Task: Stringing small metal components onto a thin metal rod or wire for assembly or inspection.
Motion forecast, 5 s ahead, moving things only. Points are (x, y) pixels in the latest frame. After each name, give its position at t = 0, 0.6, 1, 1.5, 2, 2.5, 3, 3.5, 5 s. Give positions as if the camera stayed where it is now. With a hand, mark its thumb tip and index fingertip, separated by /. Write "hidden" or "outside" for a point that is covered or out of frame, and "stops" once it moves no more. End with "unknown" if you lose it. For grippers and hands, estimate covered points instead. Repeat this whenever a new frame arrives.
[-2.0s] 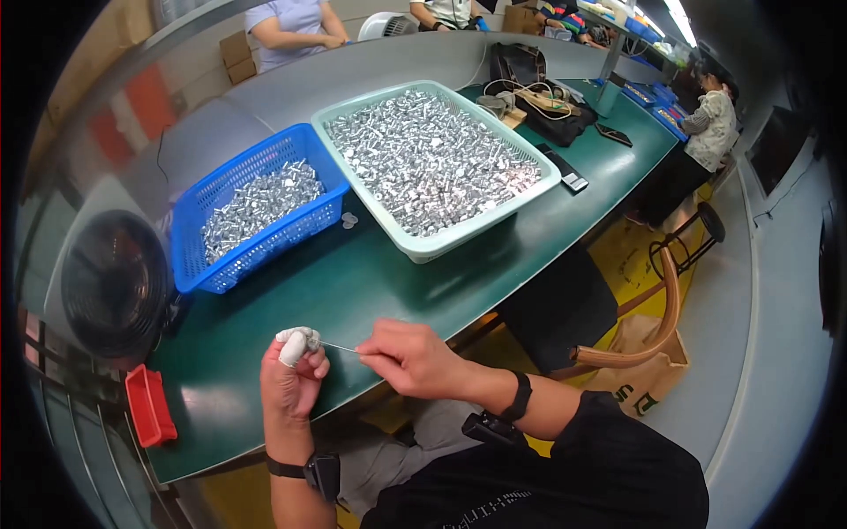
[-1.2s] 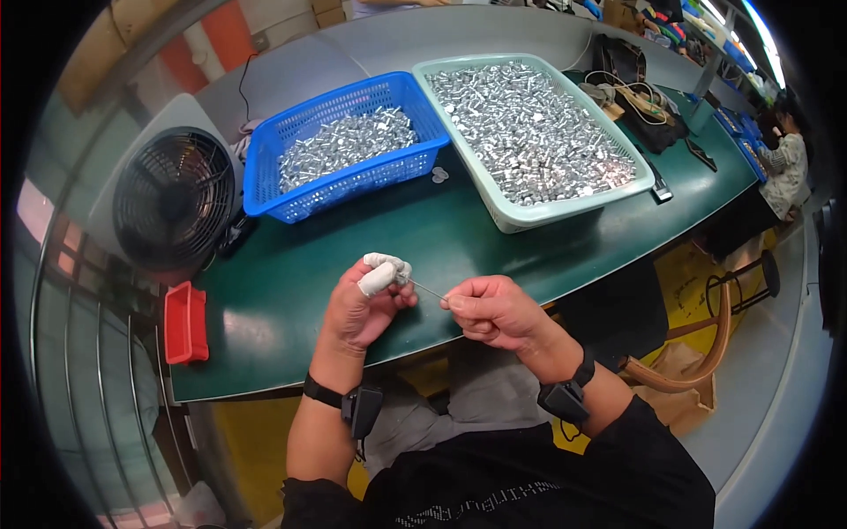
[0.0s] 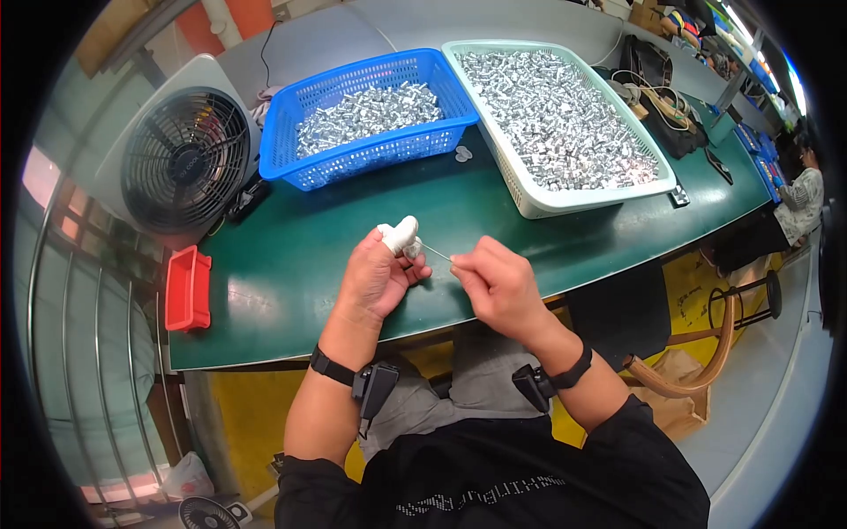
thin metal needle file: (437, 253) (435, 251) (436, 239) (436, 262) (441, 261) (446, 257) (439, 253) (434, 262) (442, 273)
small silver metal component: (414, 242) (414, 240) (410, 223) (416, 245) (416, 241) (425, 244) (392, 232) (395, 239) (405, 250)
left hand: (401, 234)/(407, 233) (399, 229)/(408, 224) (391, 223)/(404, 216) (404, 236)/(415, 232) (412, 235)/(426, 232) (412, 236)/(423, 234) (371, 231)/(386, 218) (379, 239)/(400, 226) (390, 246)/(414, 246)
right hand: (455, 269)/(453, 267) (455, 265)/(454, 260) (461, 266)/(457, 260) (467, 286)/(458, 283) (471, 281)/(465, 278) (473, 277)/(469, 275) (469, 278)/(464, 278) (460, 283)/(455, 282) (467, 291)/(464, 291)

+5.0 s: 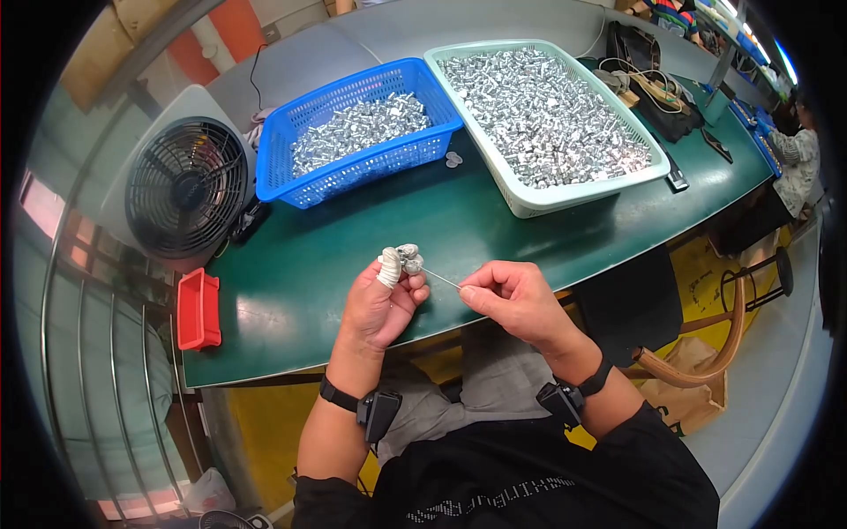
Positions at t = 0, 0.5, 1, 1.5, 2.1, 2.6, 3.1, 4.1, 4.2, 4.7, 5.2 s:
thin metal needle file: (441, 278) (431, 280) (430, 262) (439, 262) (440, 262) (443, 261) (429, 268) (439, 282) (427, 286) (427, 283) (428, 291)
small silver metal component: (404, 258) (414, 275) (415, 261) (421, 262) hidden hidden (385, 254) (419, 275) (406, 277) (412, 278) (415, 283)
left hand: (388, 255)/(412, 253) (400, 264)/(411, 262) (402, 243)/(407, 247) (415, 240)/(408, 252) (421, 245)/(417, 255) (382, 251)/(383, 244) (369, 253)/(393, 252) (399, 266)/(413, 267) (389, 264)/(397, 266) (397, 257)/(400, 266) (405, 279)/(410, 273)
right hand: (466, 295)/(464, 294) (440, 290)/(444, 283) (436, 279)/(442, 273) (457, 273)/(463, 274) (458, 274)/(464, 272) (469, 289)/(468, 285) (463, 294)/(463, 292) (457, 300)/(454, 301) (442, 301)/(442, 298) (443, 295)/(443, 293) (451, 298)/(445, 308)

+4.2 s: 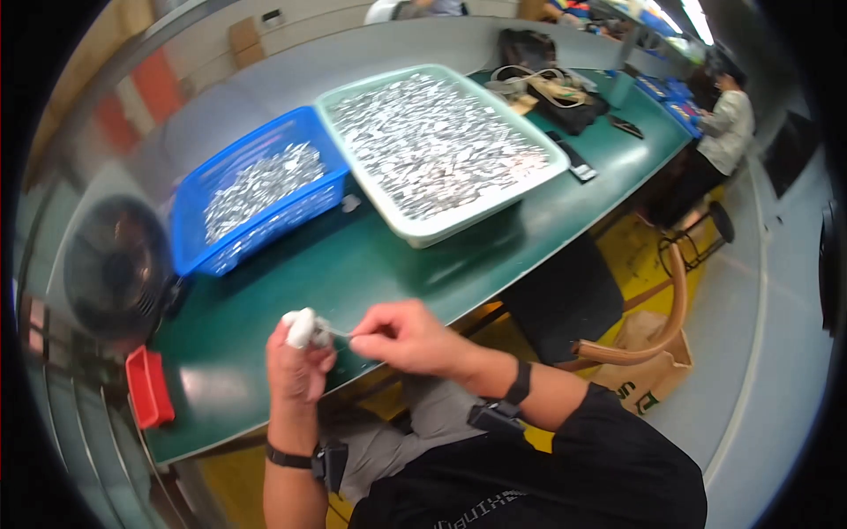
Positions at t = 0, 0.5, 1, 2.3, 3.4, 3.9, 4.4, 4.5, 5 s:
thin metal needle file: (339, 333) (341, 330) (342, 338) (340, 336) (341, 339) (341, 337) (356, 298) stops
small silver metal component: (320, 328) (325, 328) (328, 333) (288, 322) (313, 332) (311, 333) (265, 314) (289, 332) hidden
left hand: (301, 319)/(311, 319) (307, 311)/(313, 318) (318, 331)/(322, 324) (280, 330)/(286, 311) (302, 333)/(307, 321) (306, 335)/(310, 327) (269, 323)/(264, 313) (276, 330)/(275, 320) (269, 319)/(268, 309)
right hand: (356, 346)/(356, 342) (357, 338)/(358, 337) (365, 340)/(362, 351) (381, 355)/(381, 354) (370, 348)/(370, 351) (369, 342)/(368, 345) (388, 314)/(387, 312) stops

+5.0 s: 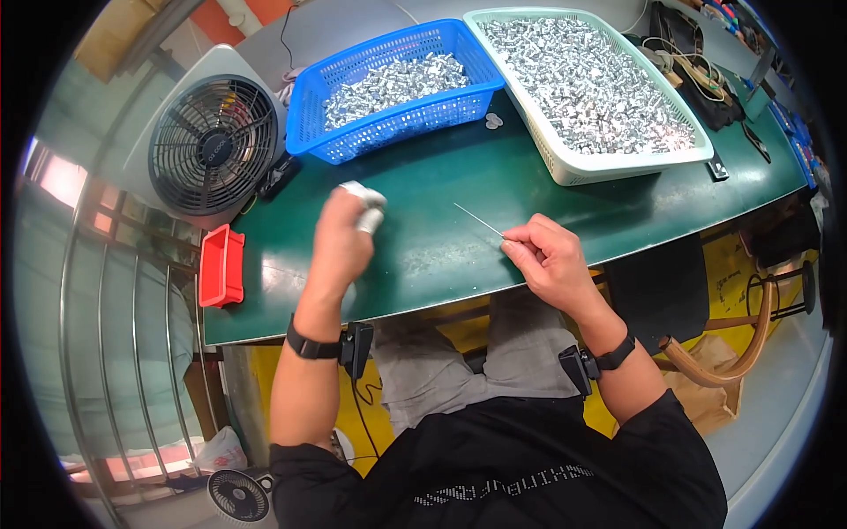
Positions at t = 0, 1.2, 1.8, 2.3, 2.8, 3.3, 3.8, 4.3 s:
thin metal needle file: (480, 221) (486, 218) (488, 217) (489, 216) (493, 210) (494, 210) (489, 215) hidden
small silver metal component: hidden (374, 229) (376, 238) (303, 241) (237, 246) (240, 246) (344, 245) (361, 251)
left hand: (380, 218)/(381, 208) (359, 237)/(378, 215) (358, 247)/(378, 225) (330, 249)/(323, 237) (239, 256)/(245, 243) (229, 254)/(233, 237) (335, 260)/(343, 240) (370, 261)/(360, 241)

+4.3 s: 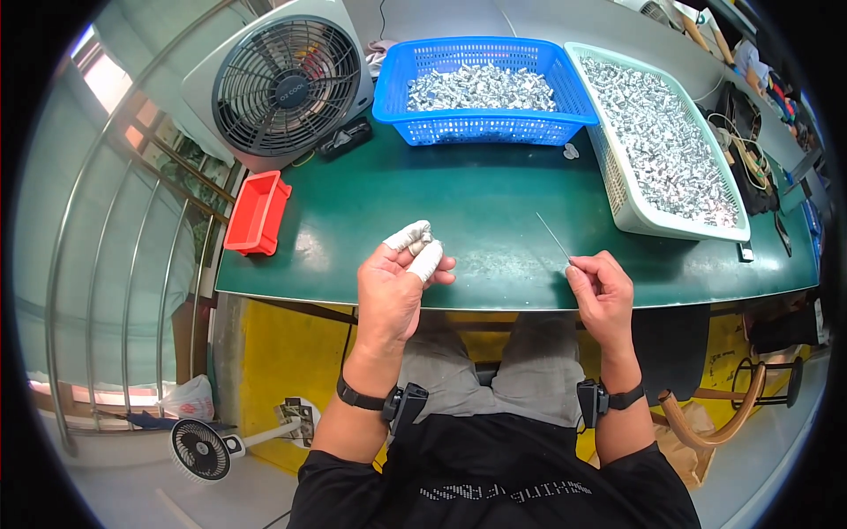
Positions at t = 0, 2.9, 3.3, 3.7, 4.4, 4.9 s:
small silver metal component: (426, 238) (446, 255) (449, 258) (456, 260) (468, 282) (483, 287)
left hand: (434, 251)/(427, 228) (436, 269)/(444, 246) (439, 270)/(446, 249) (448, 275)/(451, 251) (462, 295)/(463, 270) (470, 289)/(479, 278)

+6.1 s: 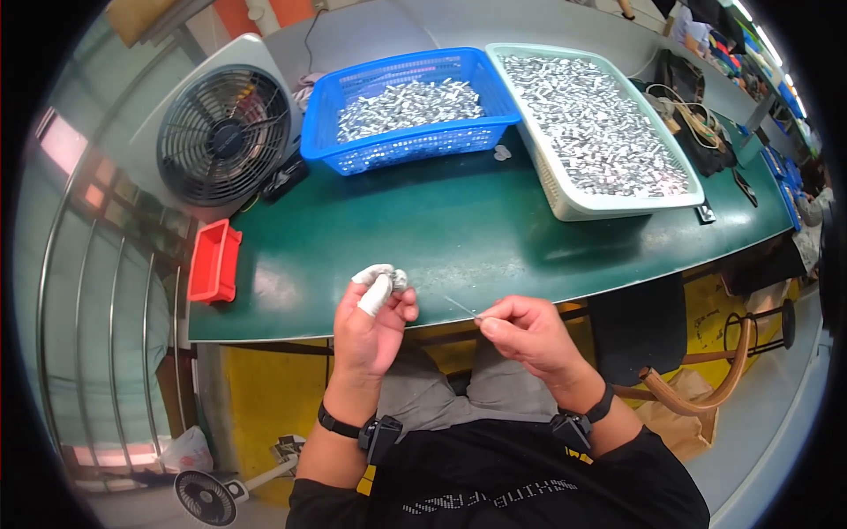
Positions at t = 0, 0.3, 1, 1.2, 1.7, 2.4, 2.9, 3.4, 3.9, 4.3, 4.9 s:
thin metal needle file: (458, 304) (441, 307) (445, 308) (441, 301) (441, 308) (443, 315) (426, 319) (425, 319) (429, 321) (430, 313) (518, 220)
small silver metal component: (394, 278) (397, 280) (416, 290) (428, 292) hidden hidden (368, 293) (390, 299) (401, 305) (400, 301) hidden
left hand: (382, 282)/(389, 271) (379, 278)/(405, 279) (401, 290)/(419, 295) (420, 298)/(434, 298) (412, 294)/(423, 294) (378, 294)/(386, 292) (356, 299)/(370, 282) (376, 305)/(391, 290) (396, 312)/(401, 298) (387, 308)/(390, 294) (345, 294)/(348, 281)
right hand: (484, 331)/(478, 330) (470, 330)/(466, 328) (471, 330)/(469, 328) (470, 328)/(466, 327) (462, 325)/(463, 317) (479, 341)/(473, 337) (467, 347)/(460, 344) (456, 344)/(453, 344) (468, 337)/(462, 342) (468, 329)/(461, 330) (539, 253)/(536, 249)

